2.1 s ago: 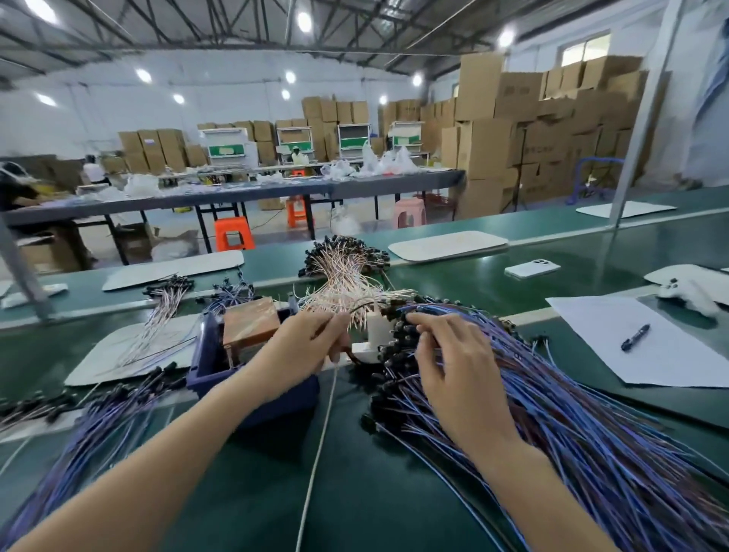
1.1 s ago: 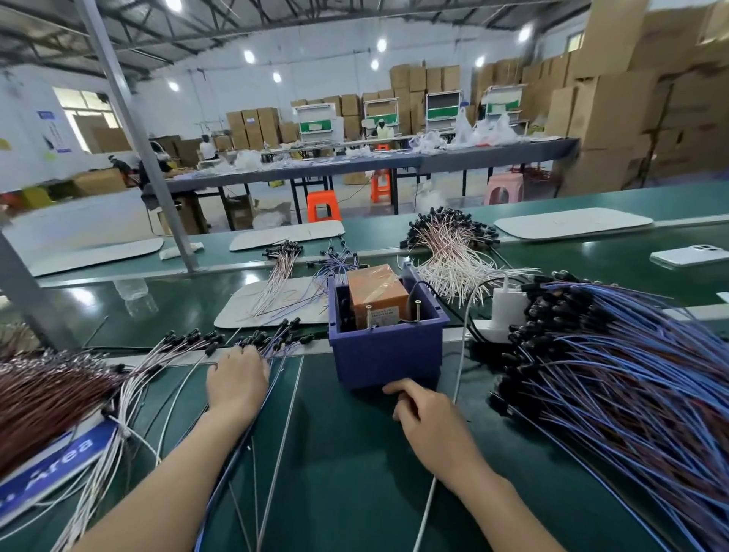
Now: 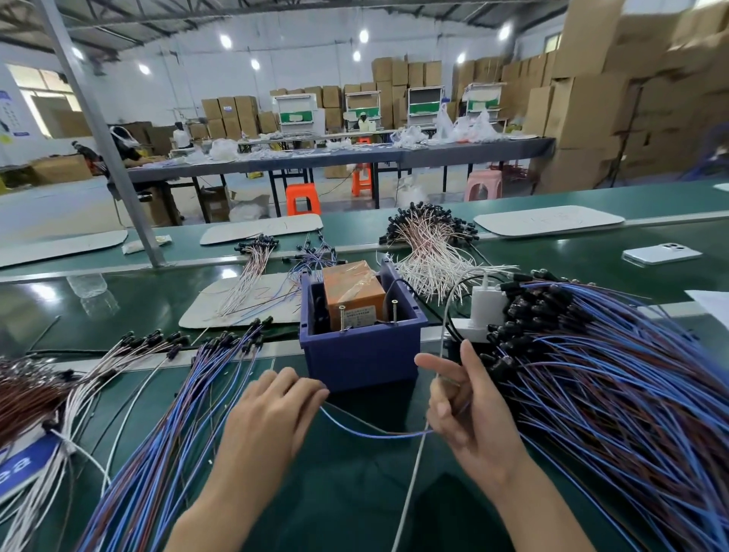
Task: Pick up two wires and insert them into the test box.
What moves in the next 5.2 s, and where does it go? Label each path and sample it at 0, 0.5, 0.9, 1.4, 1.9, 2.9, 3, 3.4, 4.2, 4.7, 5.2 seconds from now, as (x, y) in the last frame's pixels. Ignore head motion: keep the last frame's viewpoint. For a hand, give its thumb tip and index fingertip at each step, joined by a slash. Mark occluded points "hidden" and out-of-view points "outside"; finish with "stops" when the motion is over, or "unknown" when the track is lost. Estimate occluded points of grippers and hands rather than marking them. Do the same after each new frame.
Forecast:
blue and brown wire pair with black lamp: (390, 436) (379, 438) (363, 491) (372, 539) (368, 511) (382, 459) (381, 460) (381, 465) (381, 468) (381, 466) (388, 478)
left hand: (327, 395)/(321, 398) (350, 400)/(373, 404) (290, 403)/(307, 400) (357, 436)/(370, 454) (357, 410)/(360, 420) (326, 371)/(329, 376) (327, 373)/(330, 379) (332, 374)/(333, 380) (334, 376)/(335, 381) (311, 380)/(317, 386) (280, 398)/(264, 378)
right hand: (461, 345)/(409, 362) (440, 354)/(393, 371) (405, 366)/(363, 388) (361, 400)/(342, 405) (360, 401)/(345, 397) (417, 352)/(409, 359) (417, 351)/(409, 358) (414, 353)/(407, 358) (411, 355)/(399, 373) (425, 357)/(415, 360) (472, 352)/(437, 352)

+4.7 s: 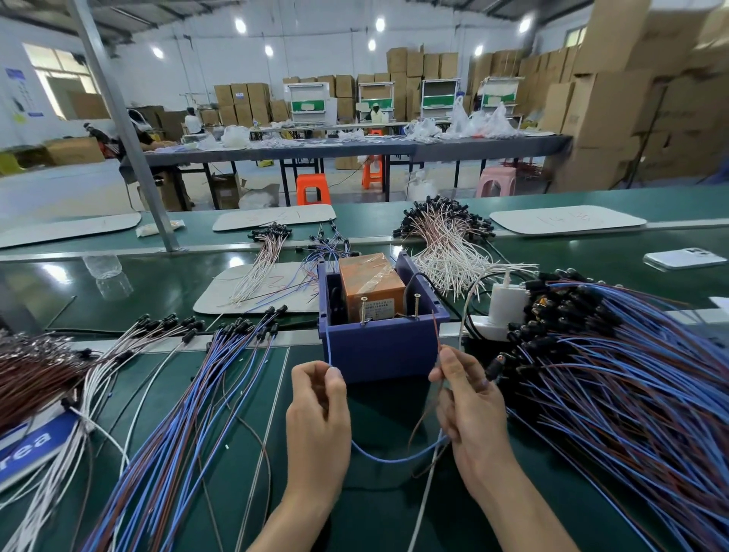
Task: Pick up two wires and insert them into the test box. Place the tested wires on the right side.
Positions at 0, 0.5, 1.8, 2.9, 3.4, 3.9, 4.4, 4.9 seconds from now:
blue and brown wire pair with black lamp: (401, 460) (408, 472) (724, 274) hidden hidden hidden hidden hidden
blue and brown wire pair with black lamp: hidden hidden hidden hidden hidden (437, 345) (434, 388) (403, 420)
left hand: (332, 371)/(337, 377) (300, 387)/(285, 366) (640, 214)/(637, 248) (257, 376)/(244, 379) (228, 335)/(228, 347) (412, 369)/(404, 363) (420, 398)/(436, 392) (372, 386)/(390, 370)
right hand: (448, 353)/(438, 355) (500, 350)/(460, 348) outside (382, 393)/(367, 385) (393, 393)/(373, 389) (422, 277)/(393, 272) (515, 284)/(443, 285) (453, 350)/(405, 362)

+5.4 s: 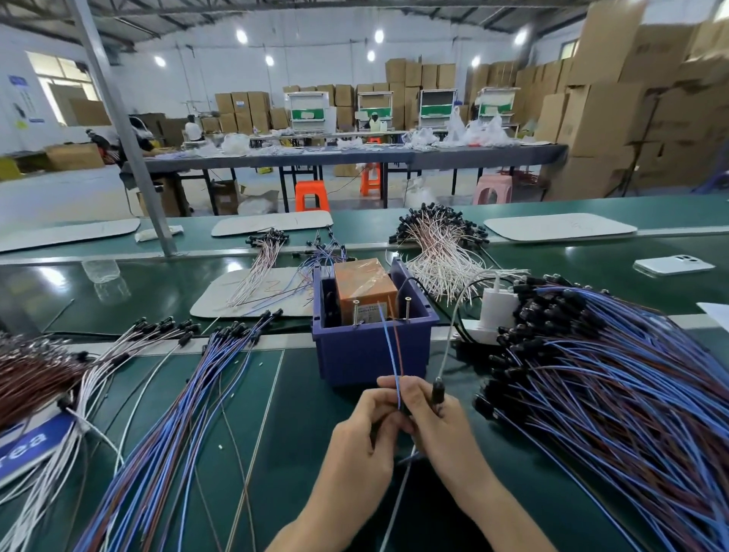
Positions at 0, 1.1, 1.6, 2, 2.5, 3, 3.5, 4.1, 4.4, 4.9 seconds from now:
blue and brown wire pair with black lamp: (406, 460) (393, 476) (394, 477) (395, 477) (395, 476) (385, 466) (390, 467) (367, 426) (366, 426) (379, 435)
left hand: (395, 420)/(409, 398) (351, 400)/(361, 397) (355, 401)/(364, 399) (357, 401)/(364, 399) (358, 400)/(364, 400) (322, 389)/(335, 394) (336, 391)/(329, 357) (431, 462)/(427, 461) (408, 449)/(424, 435) (367, 396)/(379, 388)
right hand: (403, 376)/(377, 379) (417, 386)/(400, 371) (416, 388)/(399, 372) (416, 387)/(399, 372) (415, 386)/(402, 406) (417, 389)/(396, 377) (411, 393)/(385, 392) (439, 393)/(400, 393) (381, 425)/(382, 379) (389, 409)/(368, 406)

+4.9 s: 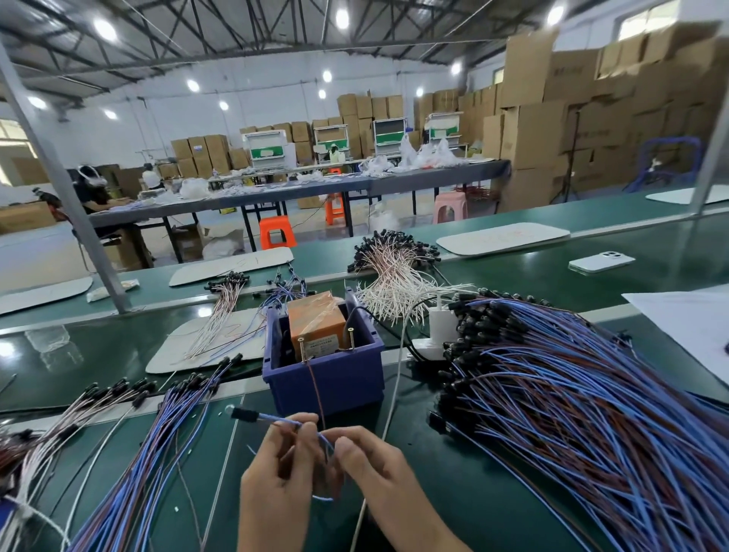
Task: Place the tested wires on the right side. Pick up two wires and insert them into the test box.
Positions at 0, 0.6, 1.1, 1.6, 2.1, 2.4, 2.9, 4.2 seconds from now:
blue and brown wire pair with black lamp: (327, 467) (358, 327) (490, 230) (581, 319) hidden hidden hidden hidden
left hand: (310, 430)/(320, 420) (333, 256)/(353, 271) (423, 177)/(441, 201) (503, 280)/(505, 287) (243, 381)/(245, 397) (176, 439)/(147, 417) (147, 438)/(148, 418) (139, 353)/(154, 355)
right hand: (335, 439)/(315, 440) (359, 299)/(322, 292) (517, 228)/(494, 241) (617, 313)/(614, 300) (346, 396)/(331, 382) (310, 434)/(295, 420) (319, 432)/(303, 425) (338, 399)/(323, 388)

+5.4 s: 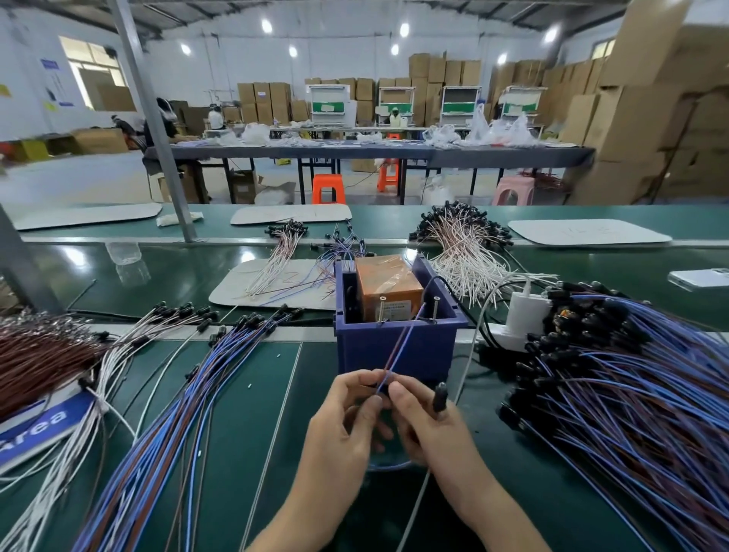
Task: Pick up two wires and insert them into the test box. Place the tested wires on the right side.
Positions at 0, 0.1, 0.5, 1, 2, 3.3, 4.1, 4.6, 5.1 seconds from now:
blue and brown wire pair with black lamp: (390, 467) (390, 465) (395, 463) (405, 459) (399, 475) (387, 458) (486, 352) (699, 159) outside
left hand: (377, 401)/(389, 384) (374, 401)/(381, 392) (360, 396)/(364, 397) (339, 380)/(347, 395) (353, 383)/(360, 398) (322, 384)/(322, 368) (520, 344)/(512, 335) (629, 67)/(632, 79) (649, 239)/(632, 272)
right hand: (388, 382)/(373, 379) (392, 387)/(373, 377) (413, 376)/(397, 387) (456, 361)/(428, 371) (427, 367)/(402, 366) (435, 365)/(406, 364) (498, 227)/(459, 227) (712, 175)/(685, 169) outside

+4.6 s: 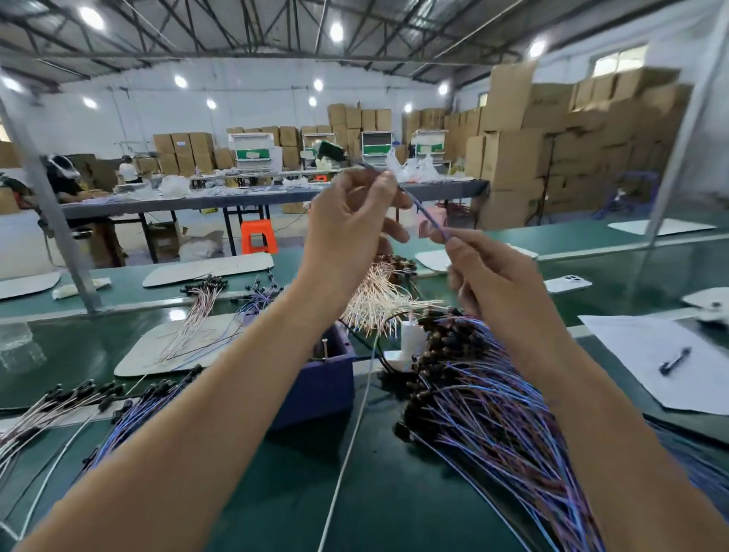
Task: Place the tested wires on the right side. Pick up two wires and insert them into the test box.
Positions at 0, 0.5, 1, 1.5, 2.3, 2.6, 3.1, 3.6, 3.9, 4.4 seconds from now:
blue and brown wire pair with black lamp: (440, 231) (532, 309) hidden hidden hidden hidden hidden hidden hidden hidden
blue and brown wire pair with black lamp: hidden hidden hidden hidden hidden hidden hidden hidden (100, 476) (169, 513)
left hand: (387, 178)/(391, 184) (474, 270)/(468, 296) (374, 269)/(380, 289) (141, 385)/(142, 396) (144, 408)/(134, 408) (106, 399)/(102, 404) (113, 394)/(114, 418) (100, 390)/(98, 408) (144, 356)/(148, 356) (304, 445)/(317, 433)
right hand: (453, 239)/(432, 238) (555, 320)/(549, 329) (475, 323)/(466, 308) (285, 431)/(272, 420) (299, 432)/(287, 425) (301, 429)/(287, 423) (303, 431)/(289, 426) (304, 429)/(289, 424) (301, 428)/(283, 426) (310, 408)/(284, 399)

